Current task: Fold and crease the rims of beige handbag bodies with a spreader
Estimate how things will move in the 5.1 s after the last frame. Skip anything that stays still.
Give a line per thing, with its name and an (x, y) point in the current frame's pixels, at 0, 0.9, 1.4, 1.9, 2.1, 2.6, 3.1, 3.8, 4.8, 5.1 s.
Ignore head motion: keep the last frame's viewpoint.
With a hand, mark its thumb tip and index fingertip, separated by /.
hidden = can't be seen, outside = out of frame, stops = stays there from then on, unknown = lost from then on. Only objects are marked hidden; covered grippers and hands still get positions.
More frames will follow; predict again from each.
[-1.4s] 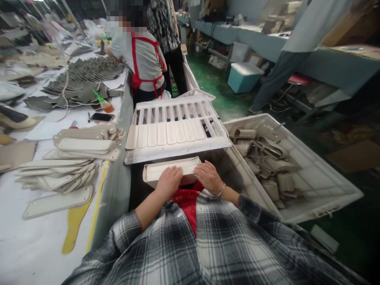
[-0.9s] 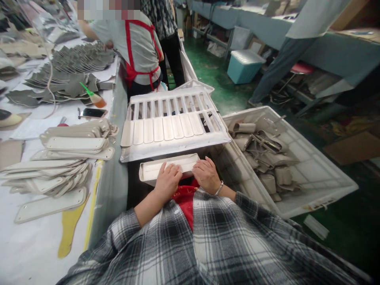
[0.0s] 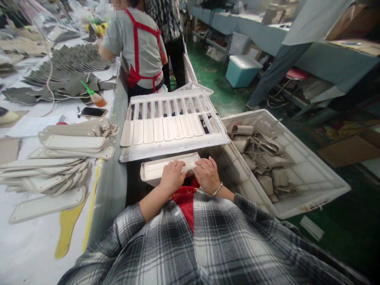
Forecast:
left hand: (185, 172)/(184, 169) (187, 171)/(185, 172) (187, 169)/(186, 170) (186, 169)/(185, 170) (187, 170)/(185, 172) (187, 170)/(185, 170) (188, 169)/(185, 170) (187, 168)/(186, 168) (177, 167)/(178, 164) (173, 170)/(172, 168)
right hand: (195, 170)/(194, 172) (195, 169)/(195, 171) (195, 167)/(201, 165) (193, 169)/(196, 178) (194, 171)/(196, 179) (196, 169)/(199, 171) (197, 167)/(199, 166) (193, 169)/(191, 174) (182, 168)/(179, 174) (180, 168)/(176, 174)

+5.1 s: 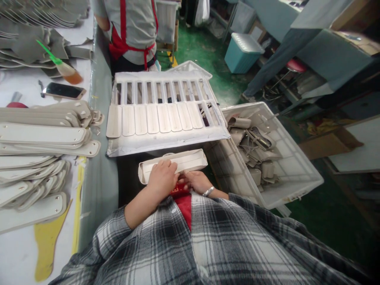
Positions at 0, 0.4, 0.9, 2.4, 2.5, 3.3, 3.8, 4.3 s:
beige handbag body: (173, 165) (173, 166) (171, 165) (167, 172) (166, 173) (175, 181) (174, 191) (174, 180)
yellow plastic spreader: (47, 241) (47, 241) (47, 241) (47, 241) (47, 241) (69, 255) (152, 201) (206, 171)
left hand: (177, 174)/(175, 172) (171, 173)/(170, 174) (162, 176)/(159, 177) (136, 188)/(136, 177) (122, 193)/(119, 179) outside/(62, 268) (152, 218)/(156, 204) (186, 188)/(181, 167)
right hand: (184, 171)/(180, 178) (179, 172)/(175, 180) (171, 173)/(167, 182) (143, 181)/(141, 192) (144, 182)/(142, 194) (150, 207)/(151, 218) (154, 212)/(148, 199) (200, 169)/(194, 167)

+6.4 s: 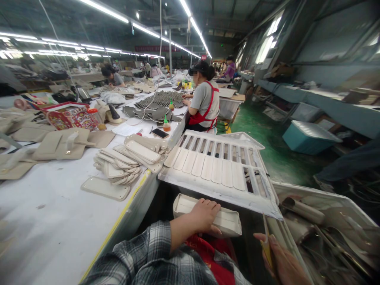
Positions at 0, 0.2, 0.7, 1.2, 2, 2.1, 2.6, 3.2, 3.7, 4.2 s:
yellow plastic spreader: (268, 248) (273, 254) (273, 257) (264, 249) (263, 252) (265, 254) (266, 254) (266, 246) (250, 224) (251, 218)
left hand: (224, 234)/(221, 207) (223, 234)/(220, 206) (225, 236)/(221, 207) (224, 236)/(220, 206) (223, 235)/(221, 206) (224, 235)/(221, 206) (223, 237)/(221, 207) (222, 234)/(223, 208) (244, 203)/(239, 212) (237, 199)/(235, 213)
right hand: (270, 236)/(255, 236) (277, 240)/(258, 240) (276, 245)/(259, 244) (271, 240)/(255, 240) (267, 244)/(255, 243) (268, 244)/(254, 243) (269, 244)/(254, 243) (263, 233)/(262, 247) (243, 212)/(245, 223) (237, 205)/(240, 215)

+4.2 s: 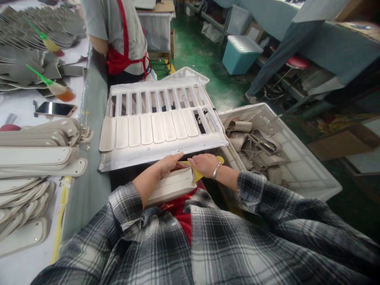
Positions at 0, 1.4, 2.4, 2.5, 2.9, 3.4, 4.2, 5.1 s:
beige handbag body: (167, 187) (164, 190) (162, 190) (162, 193) (165, 191) (161, 190) (157, 189) (160, 191)
yellow plastic spreader: (201, 169) (199, 166) (210, 155) (211, 154) (226, 194) (211, 186) (203, 190) (207, 187)
left hand: (186, 154)/(189, 167) (184, 169)/(182, 176) (175, 197)/(165, 173) (187, 197)/(179, 173) (197, 197)/(190, 174) (193, 186)/(192, 161) (193, 197)/(192, 163) (196, 172)/(189, 161)
right hand: (188, 160)/(195, 165) (182, 166)/(189, 168) unknown

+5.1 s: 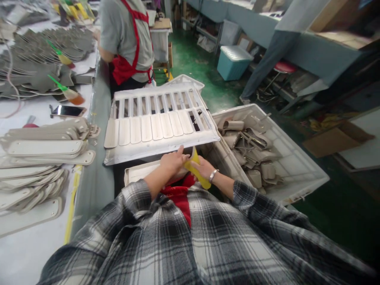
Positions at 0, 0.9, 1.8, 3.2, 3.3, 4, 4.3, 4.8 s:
yellow plastic spreader: (197, 169) (136, 155) (131, 157) (151, 161) (152, 163) (170, 171) (158, 191) (145, 198)
left hand: (187, 155)/(182, 148) (98, 167)/(120, 161) (117, 169)/(129, 168) (141, 158)/(141, 146) (143, 157)/(142, 146) (128, 170)/(136, 170) (128, 171)/(128, 173) (112, 171)/(127, 165)
right hand: (190, 160)/(193, 161) (116, 159)/(130, 157) (112, 172)/(124, 168) (135, 164)/(137, 164) (135, 163)/(136, 163) (163, 166)/(165, 169) (149, 186)/(157, 189) (137, 192)/(141, 195)

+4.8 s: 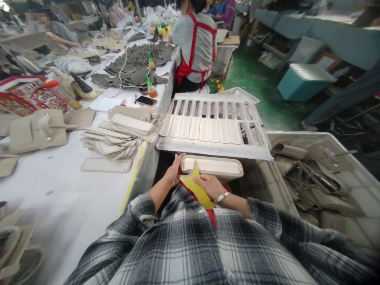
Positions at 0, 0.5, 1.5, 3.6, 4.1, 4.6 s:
beige handbag body: (211, 168) (212, 166) (215, 162) (223, 164) (216, 168) (216, 168)
yellow plastic spreader: (197, 187) (183, 182) hidden hidden hidden hidden
beige studded base panel: (106, 165) (106, 165) (106, 165) (106, 165) (104, 165) (142, 208)
left hand: (177, 154)/(187, 153) (171, 155)/(185, 155) (186, 156)/(186, 159) (182, 162)/(183, 160) (126, 170)/(118, 166) (127, 204)/(132, 202)
right hand: (193, 179)/(193, 183) (184, 178)/(183, 183) unknown

